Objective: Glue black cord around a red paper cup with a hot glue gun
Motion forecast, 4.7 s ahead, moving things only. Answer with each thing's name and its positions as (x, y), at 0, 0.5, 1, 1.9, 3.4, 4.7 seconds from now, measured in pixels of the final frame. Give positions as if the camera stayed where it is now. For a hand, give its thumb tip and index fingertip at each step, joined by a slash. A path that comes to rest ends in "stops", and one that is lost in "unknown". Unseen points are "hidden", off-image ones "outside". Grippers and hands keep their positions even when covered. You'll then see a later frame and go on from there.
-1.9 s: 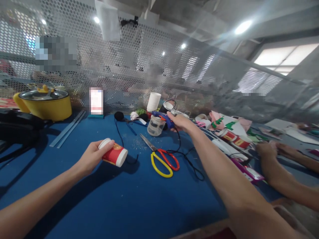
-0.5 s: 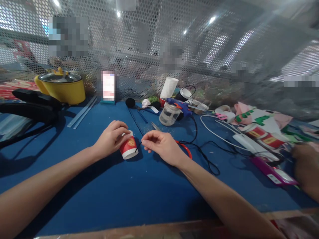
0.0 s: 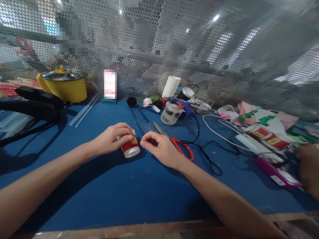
red and white paper cup: (130, 145) (131, 145) (133, 143) (133, 143) (133, 143) (132, 135)
black cord: (141, 136) (139, 143) (138, 146) (138, 147) (138, 146) (142, 135)
left hand: (132, 137)/(135, 141) (131, 148)/(128, 150) (129, 149)/(127, 153) (128, 152)/(128, 155) (129, 151)/(127, 155) (132, 126)/(130, 130)
right hand: (141, 142)/(142, 146) (141, 143)/(141, 145) (142, 145)/(144, 147) (142, 148)/(145, 150) (142, 148)/(144, 150) (151, 130)/(150, 133)

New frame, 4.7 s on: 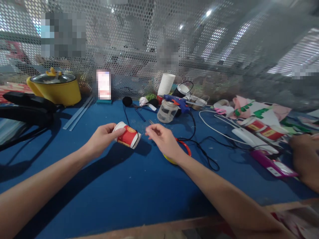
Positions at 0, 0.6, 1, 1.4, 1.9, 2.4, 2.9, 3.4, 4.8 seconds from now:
red and white paper cup: (128, 136) (129, 135) (128, 136) (127, 136) (131, 141) (130, 140) stops
black cord: (138, 136) (140, 131) (140, 131) (140, 131) (144, 135) (142, 134) stops
left hand: (127, 128)/(126, 132) (130, 132)/(127, 133) (129, 130)/(128, 131) (134, 138)/(135, 138) (135, 151)/(134, 153) (134, 150)/(135, 150) (134, 145)/(132, 147) stops
right hand: (147, 131)/(146, 133) (142, 139)/(144, 140) (141, 141)/(143, 140) (141, 139)/(143, 139) (155, 119)/(154, 125) (133, 125)/(134, 133) (141, 119)/(142, 122) (141, 120)/(142, 123) (137, 125)/(138, 128)

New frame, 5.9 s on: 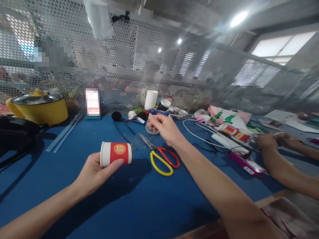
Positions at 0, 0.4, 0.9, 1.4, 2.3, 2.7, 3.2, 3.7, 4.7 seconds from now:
red and white paper cup: (117, 153) (113, 152) stops
blue hot glue gun: (162, 114) (162, 116) (165, 110) (156, 144) (156, 146) (156, 148) (156, 146) (157, 145) (156, 147)
black cord: (130, 143) (118, 140) stops
left hand: (124, 162)/(119, 166) (120, 148)/(122, 149) (120, 147)/(121, 147) (116, 144)/(117, 145) (114, 143)/(114, 144) stops
right hand: (149, 115)/(150, 125) (160, 115)/(166, 120) (161, 118)/(161, 118) (151, 154)/(152, 158) (150, 157)/(157, 165) (150, 158)/(156, 166) (150, 156)/(154, 164) (151, 155)/(155, 164) (150, 158)/(154, 166)

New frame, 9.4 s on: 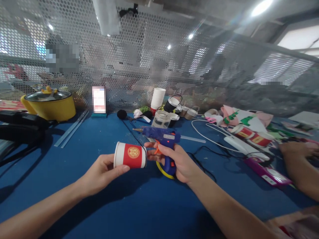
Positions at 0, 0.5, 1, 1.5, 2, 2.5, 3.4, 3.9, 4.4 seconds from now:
red and white paper cup: (131, 156) (127, 161) (132, 166) (129, 158) (129, 167) (119, 156) (115, 153) stops
blue hot glue gun: (164, 137) (160, 140) (162, 133) (156, 135) (146, 144) (161, 149) (159, 154) (159, 157) (161, 154)
black cord: (141, 145) (137, 149) (140, 152) (137, 148) (133, 164) (124, 153) (121, 150) stops
left hand: (130, 167)/(134, 166) (129, 151)/(131, 164) (133, 168)/(137, 179) (134, 164)/(135, 159) (137, 158)/(135, 160) (125, 147)/(123, 151) (120, 143)/(119, 147) stops
right hand: (158, 145)/(152, 144) (153, 148)/(147, 148) (155, 138)/(151, 140) (149, 142)/(146, 142) (140, 153)/(134, 150) (154, 159)/(156, 163) (152, 164)/(158, 172) (152, 164)/(158, 172) (152, 162)/(160, 170)

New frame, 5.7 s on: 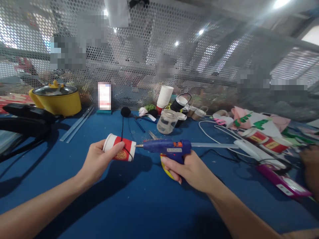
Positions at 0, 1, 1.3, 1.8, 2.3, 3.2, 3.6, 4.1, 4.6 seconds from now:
blue hot glue gun: (170, 149) (170, 149) (168, 153) (170, 152) (169, 155) (169, 147) (168, 151) (170, 144) (168, 146)
right hand: (162, 159)/(173, 173) (161, 158)/(169, 171) (160, 163)/(169, 174) (161, 163)/(168, 173) (160, 164)/(164, 171) (161, 156)/(164, 169) (160, 161)/(163, 175) (163, 152)/(167, 168) (160, 154)/(163, 169)

